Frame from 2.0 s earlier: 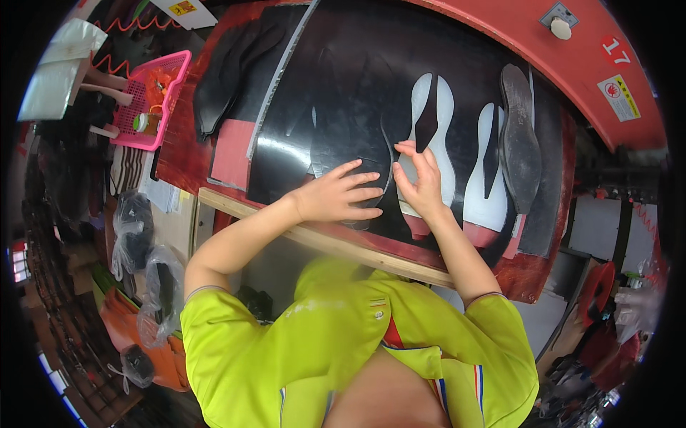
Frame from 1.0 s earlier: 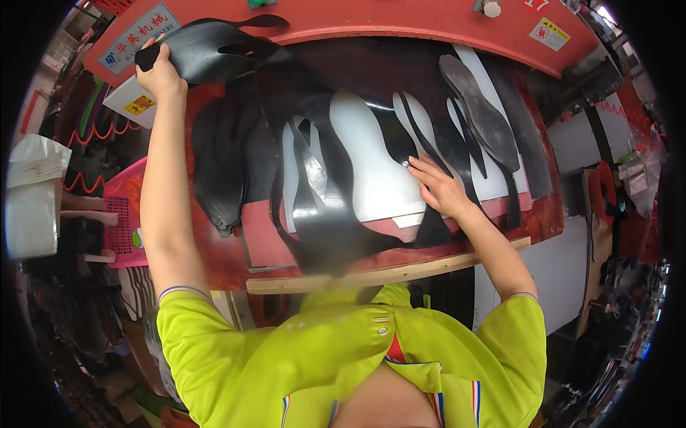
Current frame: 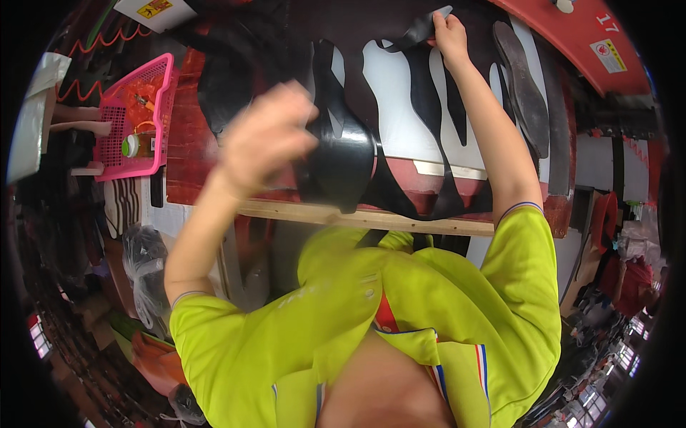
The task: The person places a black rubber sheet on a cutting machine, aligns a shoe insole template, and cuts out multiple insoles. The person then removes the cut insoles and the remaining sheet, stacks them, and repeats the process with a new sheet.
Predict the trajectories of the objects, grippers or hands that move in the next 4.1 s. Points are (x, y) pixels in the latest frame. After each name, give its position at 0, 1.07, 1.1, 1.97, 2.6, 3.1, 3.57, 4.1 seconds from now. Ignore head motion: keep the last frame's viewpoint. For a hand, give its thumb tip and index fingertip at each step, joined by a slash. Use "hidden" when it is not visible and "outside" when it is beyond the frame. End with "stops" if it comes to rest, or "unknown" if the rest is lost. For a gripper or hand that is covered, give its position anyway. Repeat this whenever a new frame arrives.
metal insole cutting die: (523, 90) (523, 90) (523, 90) (514, 79) (521, 101) (529, 112) (542, 154) (420, 64)
large black rubber sheet: (418, 75) (411, 56) (409, 55) (407, 69) (406, 75) (417, 79) (416, 88) (443, 75)
black cut rubber insole piece: (341, 144) (194, 54) (165, 51) (238, 62) stops
left hand: (288, 144)/(296, 136) (169, 60)/(158, 51) (125, 55)/(117, 49) (280, 138)/(274, 113) (282, 163)/(271, 136) (291, 158)/(283, 119) (345, 128)/(327, 82) (364, 135)/(362, 95)
right hand: (431, 12)/(433, 24) (374, 79)/(365, 67) (374, 80)/(365, 68) (498, 93)/(520, 70) (514, 124)/(527, 92) (523, 147)/(538, 110) (539, 179)/(550, 145) (409, 70)/(418, 41)

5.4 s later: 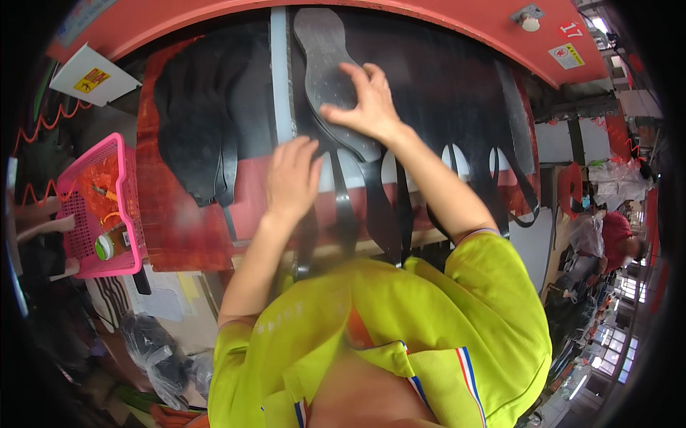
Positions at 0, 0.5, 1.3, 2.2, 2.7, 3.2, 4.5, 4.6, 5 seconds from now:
metal insole cutting die: (334, 83) (364, 5) (364, 5) (373, 122) (417, 129) (399, 86) (400, 34) (400, 34) (383, 80)
black cut rubber insole piece: hidden hidden hidden (350, 126) (337, 140) (334, 118) stops
red sliding press table with wooden edge: (343, 150) (347, 101) (354, 72) (357, 176) (357, 176) (357, 176) (361, 93) (361, 102) (373, 134)
left hand: (315, 160)/(313, 142) outside (309, 91)/(291, 66) (347, 134)/(341, 139) (317, 158)/(306, 173) (316, 127)/(305, 137) (368, 135)/(367, 128) (372, 154)/(368, 147) (375, 120)/(372, 112)
right hand: (328, 110)/(348, 67) (387, 146)/(392, 118) (385, 123)/(382, 93) (367, 153)/(364, 97) (407, 146)/(406, 97) (393, 138)/(402, 85) (419, 128)/(427, 125) (422, 138)/(431, 136) (370, 147)/(391, 93)

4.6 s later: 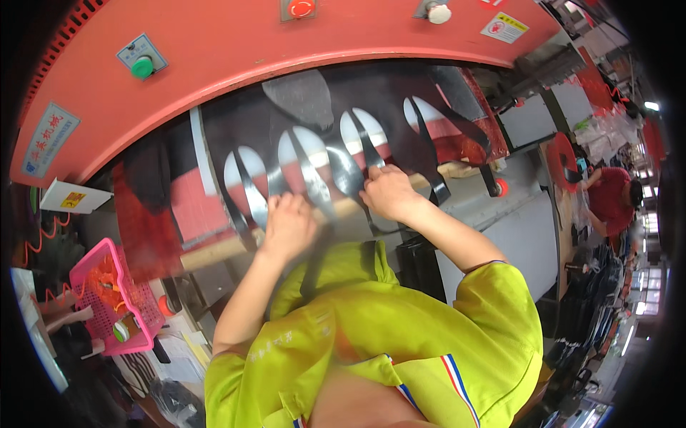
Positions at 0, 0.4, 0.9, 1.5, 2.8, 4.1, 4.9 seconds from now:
metal insole cutting die: (301, 96) (298, 147) (348, 192) (360, 189) (427, 219) stops
large black rubber sheet: (332, 123) (332, 123) (332, 123) (332, 123) (332, 123) (332, 123) (324, 169)
black cut rubber insole piece: (257, 205) (257, 205) (257, 205) (257, 205) hidden (240, 285) (168, 227)
black cut rubber insole piece: hidden hidden (343, 202) (352, 224) (285, 238) (174, 314) hidden
red sliding press table with wooden edge: (311, 155) (316, 226) stops
left hand: (310, 221)/(306, 214) (287, 201)/(285, 193) (360, 241)/(330, 218) (345, 257)/(339, 262) (315, 283)/(315, 270) (213, 332)/(203, 323) (99, 259)/(95, 251)
right hand: (358, 189)/(369, 181) (306, 215)/(309, 158) (345, 214)/(334, 166) (355, 192)/(341, 154) (315, 154)/(309, 131) (299, 173)/(292, 166) (315, 243)/(295, 249)

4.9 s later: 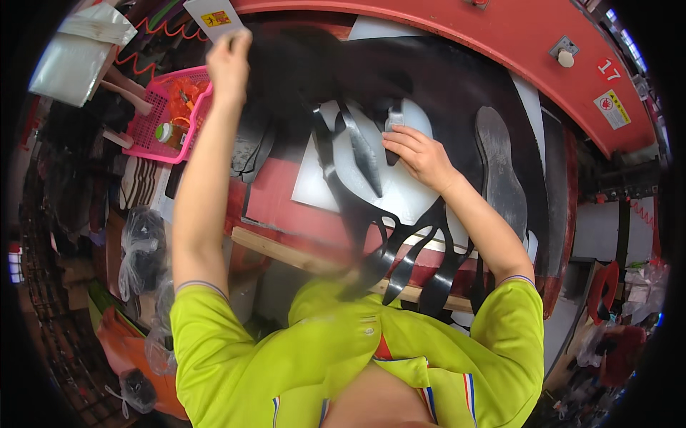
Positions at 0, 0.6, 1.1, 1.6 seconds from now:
metal insole cutting die: (501, 173) (499, 175) (512, 180) (524, 329)
large black rubber sheet: (434, 123) (432, 149) stops
black cut rubber insole piece: (292, 73) (259, 107) (259, 107) hidden
left hand: (236, 32)/(232, 32) (228, 148)/(231, 137) (372, 256)/(387, 236) (373, 151)/(381, 121)
right hand: (401, 154)/(386, 141) (466, 162)/(481, 129) (494, 179)/(509, 148) (533, 311)/(545, 287)

